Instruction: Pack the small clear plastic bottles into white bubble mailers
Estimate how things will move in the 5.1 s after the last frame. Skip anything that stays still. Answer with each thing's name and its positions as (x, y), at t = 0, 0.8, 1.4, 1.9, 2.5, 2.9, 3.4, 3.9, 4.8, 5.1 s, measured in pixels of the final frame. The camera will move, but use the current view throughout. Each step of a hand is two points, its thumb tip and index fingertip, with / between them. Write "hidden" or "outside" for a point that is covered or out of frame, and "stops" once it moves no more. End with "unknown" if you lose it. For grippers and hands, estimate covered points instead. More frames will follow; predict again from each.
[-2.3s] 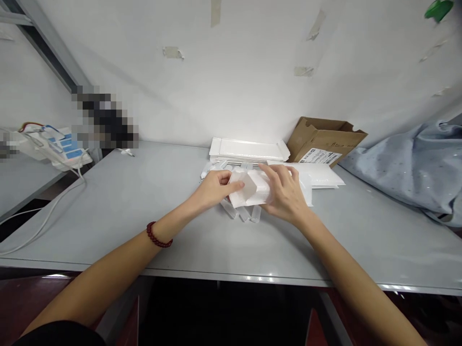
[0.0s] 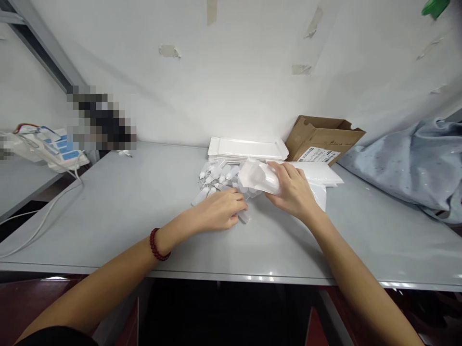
white bubble mailer: (283, 187) (278, 197) (283, 190) (282, 190) (280, 192) (279, 198) (275, 199) (278, 210) (284, 206) (292, 206)
small clear plastic bottle: (242, 214) (242, 193) hidden hidden hidden hidden hidden hidden hidden hidden
small clear plastic bottle: hidden hidden (227, 195) (232, 179) (235, 180) (240, 189) hidden hidden hidden hidden
left hand: (236, 215)/(245, 218) (238, 191)/(243, 191) (233, 203)/(234, 202) (230, 173)/(229, 171) (236, 184)/(240, 180) (235, 190)/(242, 196) (234, 180)/(232, 178) (236, 188)/(233, 197) (242, 194)/(256, 193) (245, 194)/(254, 196)
right hand: (268, 189)/(266, 166) (258, 202)/(250, 178) (266, 192)/(263, 169) (267, 193)/(263, 169) (263, 194)/(259, 172) (260, 198)/(251, 176) (258, 204)/(252, 175) (245, 217)/(240, 184) (257, 201)/(253, 195) (267, 201)/(255, 200)

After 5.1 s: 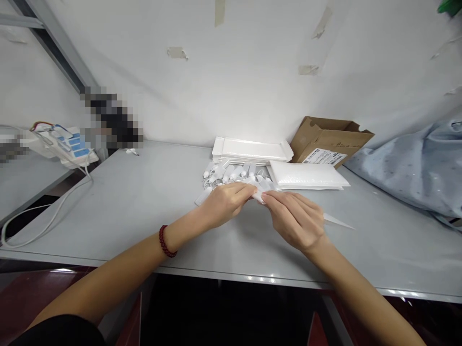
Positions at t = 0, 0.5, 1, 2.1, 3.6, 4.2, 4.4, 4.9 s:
white bubble mailer: (296, 208) (329, 168) (316, 172) stops
white bubble mailer: (253, 148) (253, 148) (253, 148) (256, 147) (281, 211) (291, 206) (288, 209) (284, 214)
left hand: (248, 195)/(257, 196) (277, 174)/(277, 180) (286, 177)/(286, 181) (241, 152)/(242, 156) (242, 203)/(239, 201) (217, 182)/(206, 185) (220, 195)/(206, 198) (213, 196)/(199, 194)
right hand: (270, 202)/(258, 201) (288, 170)/(289, 152) (287, 173)/(290, 163) (287, 168)/(292, 157) (238, 222)/(244, 173) (268, 203)/(265, 178) (265, 209)/(260, 181) (257, 217)/(251, 189)

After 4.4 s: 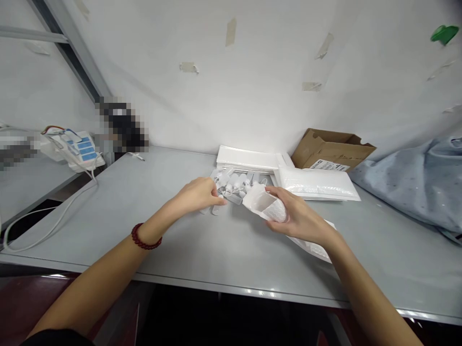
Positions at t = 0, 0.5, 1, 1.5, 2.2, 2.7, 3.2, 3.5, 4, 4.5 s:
white bubble mailer: (296, 221) (291, 226) (289, 227) (293, 228) (297, 227) (297, 225) (295, 228) (297, 229) (298, 229) (294, 229)
small clear plastic bottle: (216, 206) (219, 200) (232, 204) (244, 203) hidden hidden hidden hidden hidden hidden
small clear plastic bottle: hidden hidden hidden hidden (235, 203) (242, 200) (250, 211) (255, 210) hidden hidden
left hand: (224, 203)/(211, 205) (218, 203)/(204, 202) (224, 204)/(219, 203) (243, 208)/(245, 204) (234, 214)/(235, 202) (242, 203)/(244, 196) (250, 216)/(259, 206) (252, 214)/(261, 205) (249, 200)/(254, 206) (211, 219)/(200, 213)
right hand: (270, 219)/(264, 190) (261, 226)/(255, 197) (257, 229)/(250, 199) (257, 229)/(250, 200) (262, 221)/(256, 191) (261, 222)/(254, 192) (258, 226)/(248, 196) stops

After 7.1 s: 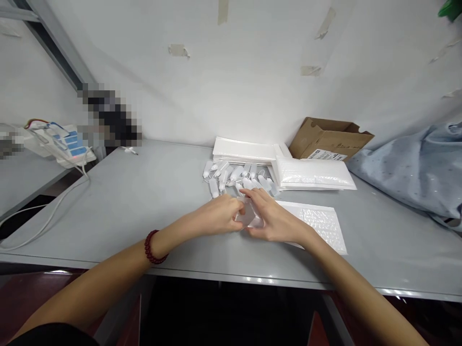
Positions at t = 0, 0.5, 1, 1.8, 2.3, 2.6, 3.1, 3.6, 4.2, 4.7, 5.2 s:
white bubble mailer: (293, 223) (292, 224) (291, 230) (288, 220) (279, 222) (282, 223) (283, 222) (285, 222) (285, 221) (287, 223) (295, 229)
small clear plastic bottle: (243, 217) (241, 210) (255, 208) hidden hidden hidden hidden hidden hidden hidden hidden
left hand: (238, 225)/(236, 225) (230, 217)/(230, 213) (249, 211)/(250, 221) unknown
right hand: (248, 228)/(237, 191) (260, 195)/(258, 204) (255, 195)/(257, 205) (259, 192)/(256, 196) (244, 210)/(244, 211) (241, 219)/(242, 218) (241, 212)/(236, 212) (249, 205)/(236, 200) (245, 211)/(235, 210) (245, 211)/(244, 212) (256, 213)/(255, 218)

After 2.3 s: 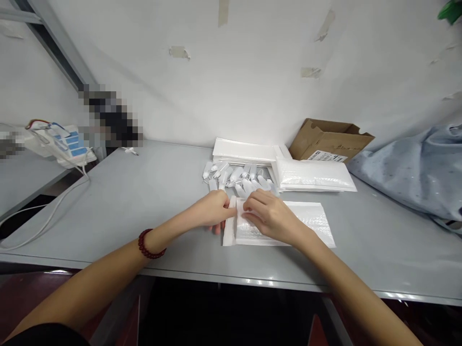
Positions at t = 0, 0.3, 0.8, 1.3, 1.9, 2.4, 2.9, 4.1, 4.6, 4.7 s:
white bubble mailer: (279, 223) (281, 224) (284, 223) (284, 224) (284, 223) (287, 224) (295, 231) (320, 162) (323, 166) (323, 166)
left hand: (234, 215)/(227, 220) (233, 217)/(225, 218) (240, 217)/(228, 223) (239, 226)/(240, 227) (247, 244)/(234, 214) (233, 234)/(235, 219) (243, 226)/(240, 225) (292, 162)/(290, 169) (273, 160)/(274, 165) (259, 153)/(261, 155)
right hand: (244, 211)/(243, 212) (240, 220)/(241, 219) (240, 213)/(236, 213) (248, 206)/(236, 200) (244, 212)/(234, 211) (245, 212)/(243, 212) (255, 214)/(255, 218) (322, 163)/(325, 148) (307, 167)/(305, 158) (308, 167)/(306, 157)

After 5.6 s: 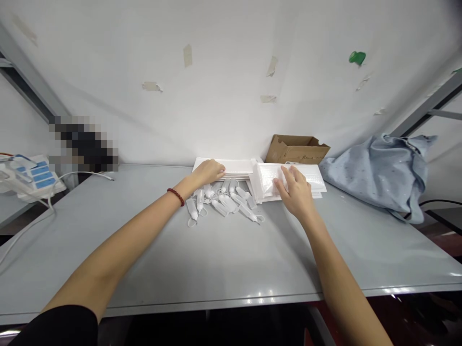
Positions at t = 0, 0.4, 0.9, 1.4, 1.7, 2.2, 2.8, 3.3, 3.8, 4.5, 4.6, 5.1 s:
white bubble mailer: (228, 165) (229, 165) (224, 159) (217, 142) (261, 157) (235, 188) (248, 214) (249, 221) (253, 225) (253, 221) (253, 222) (253, 228)
small clear plastic bottle: hidden hidden hidden hidden hidden hidden hidden hidden (188, 206) (192, 211) (193, 209) (204, 199)
left hand: (223, 172)/(222, 175) (220, 172)/(223, 175) (218, 162)/(218, 164) (204, 152)/(207, 154) (228, 189)/(232, 187) (225, 213)/(234, 207) (205, 190)/(207, 205) (220, 216)/(222, 218) (223, 230)/(225, 230) (196, 203)/(191, 199) (197, 206)/(193, 202) (201, 190)/(196, 189)
right hand: (276, 179)/(279, 167) (276, 187)/(271, 172) (280, 182)/(274, 168) (279, 184)/(277, 165) (236, 199)/(258, 161) (236, 212)/(250, 164) (253, 222)/(241, 209) (247, 226)/(254, 212) (229, 238)/(221, 196) (238, 227)/(229, 202) (237, 232)/(227, 205) (232, 227)/(226, 201)

